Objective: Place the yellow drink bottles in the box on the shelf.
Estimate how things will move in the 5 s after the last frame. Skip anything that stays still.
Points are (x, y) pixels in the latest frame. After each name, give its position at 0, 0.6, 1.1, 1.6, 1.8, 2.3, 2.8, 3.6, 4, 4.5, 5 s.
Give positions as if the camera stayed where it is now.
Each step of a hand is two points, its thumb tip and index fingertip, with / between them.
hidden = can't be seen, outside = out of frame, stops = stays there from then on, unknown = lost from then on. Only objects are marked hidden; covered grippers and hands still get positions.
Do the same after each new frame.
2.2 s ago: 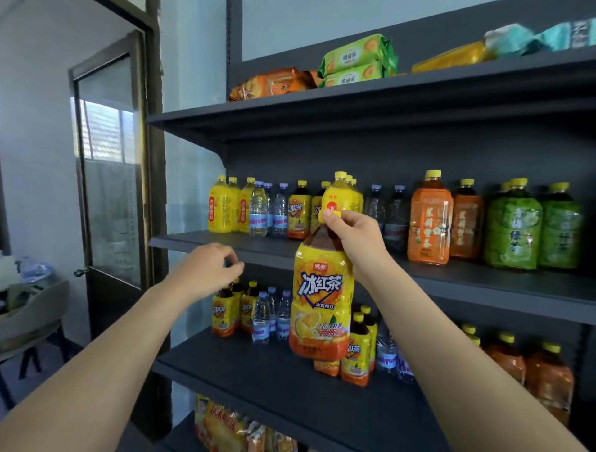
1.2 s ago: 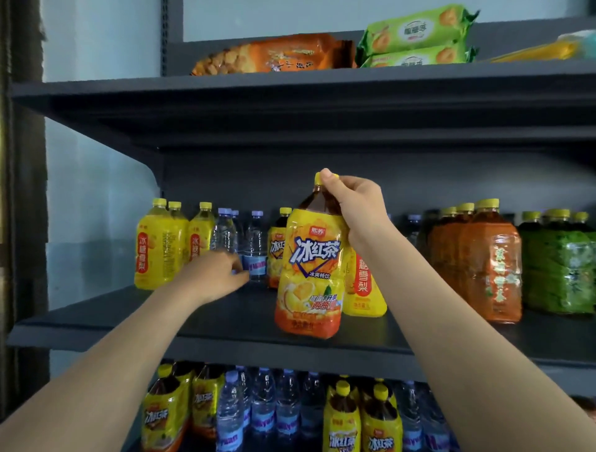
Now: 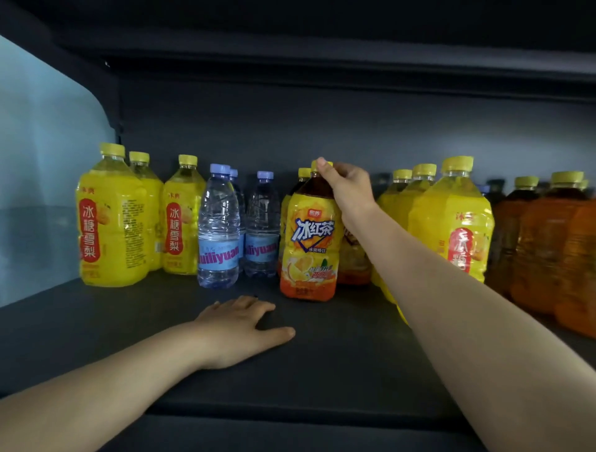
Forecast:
left hand: (297, 328)/(281, 299) (293, 326)/(274, 306) (292, 327)/(275, 306) (292, 326)/(272, 306) (287, 325)/(264, 309) (263, 394)/(230, 382) unknown
right hand: (316, 158)/(319, 167) (299, 228)/(317, 189) (295, 229)/(319, 188) (302, 233)/(326, 218) (311, 256)/(332, 241) (374, 277)/(368, 271) unknown

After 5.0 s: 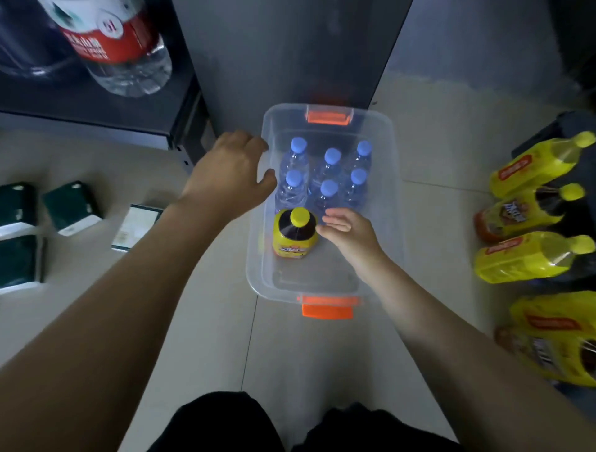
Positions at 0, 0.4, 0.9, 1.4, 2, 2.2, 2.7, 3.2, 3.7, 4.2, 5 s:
yellow-labeled iced tea bottle: (294, 233) (294, 234) (296, 235) (334, 220) hidden hidden hidden hidden hidden hidden hidden
left hand: (268, 170)/(256, 149) (273, 189)/(262, 171) (273, 187)/(265, 167) (284, 149)/(274, 123) unknown
right hand: (317, 229)/(324, 214) (292, 230)/(296, 209) (291, 221)/(292, 211) (338, 190)/(341, 185) unknown

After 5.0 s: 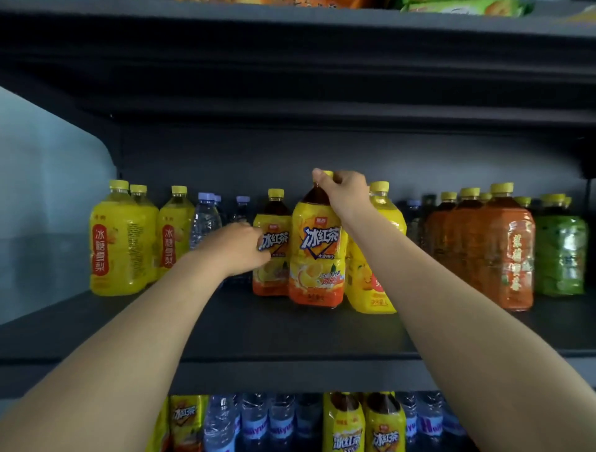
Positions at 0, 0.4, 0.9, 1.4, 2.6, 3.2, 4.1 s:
left hand: (270, 249)/(259, 240) (271, 258)/(260, 249) (271, 267)/(261, 261) (266, 272)/(254, 265) (261, 273)/(254, 265) (250, 279)/(241, 271) outside
right hand: (312, 168)/(321, 193) (311, 186)/(321, 201) (297, 231)/(326, 199) (300, 232)/(328, 199) (310, 242)/(332, 200) (306, 250)/(322, 233) (352, 402)/(328, 365)

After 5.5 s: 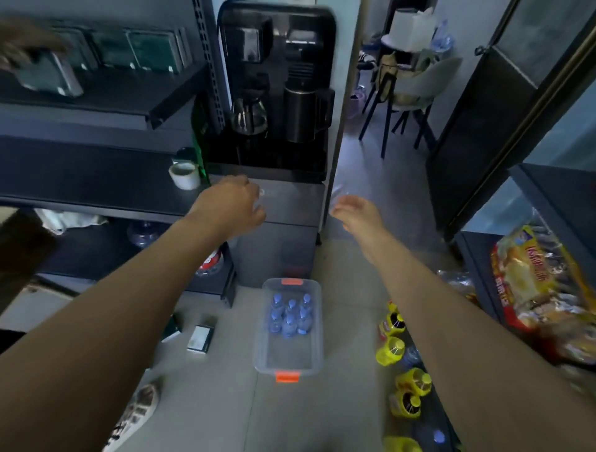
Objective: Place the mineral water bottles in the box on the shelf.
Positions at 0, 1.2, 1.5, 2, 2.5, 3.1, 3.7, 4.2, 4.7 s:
small blue-capped water bottle: (304, 322) (304, 322) (304, 322) (302, 321) (306, 315) (334, 275) outside outside outside
left hand: (259, 201)/(251, 190) (277, 304)/(272, 297) (280, 313)/(277, 304) (280, 311)/(278, 304) (284, 307)/(280, 300) (304, 259)/(302, 250) (496, 103)/(483, 88) outside outside
right hand: (328, 210)/(334, 199) (300, 320)/(304, 314) (300, 316)/(304, 309) (298, 314)/(301, 308) (303, 305)/(306, 300) (336, 259)/(341, 254) outside outside outside

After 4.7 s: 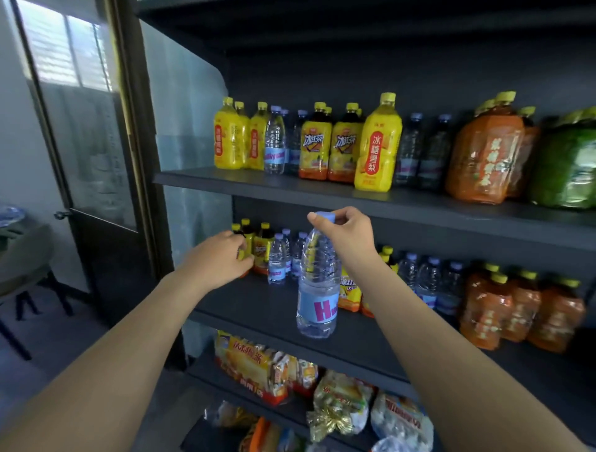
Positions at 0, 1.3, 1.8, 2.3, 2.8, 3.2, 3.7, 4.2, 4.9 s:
small blue-capped water bottle: (319, 279) (286, 137) (289, 145) stops
left hand: (254, 251)/(246, 244) (247, 150)/(247, 151) (253, 178)/(262, 175) (254, 178)/(268, 173) stops
right hand: (311, 212)/(329, 221) (278, 74)/(296, 85) (282, 95)/(297, 102) (279, 101)/(294, 104) (286, 116)/(292, 110) (287, 117)/(297, 115) (286, 118)/(296, 111) (286, 119)/(297, 113) (286, 114)/(299, 112)

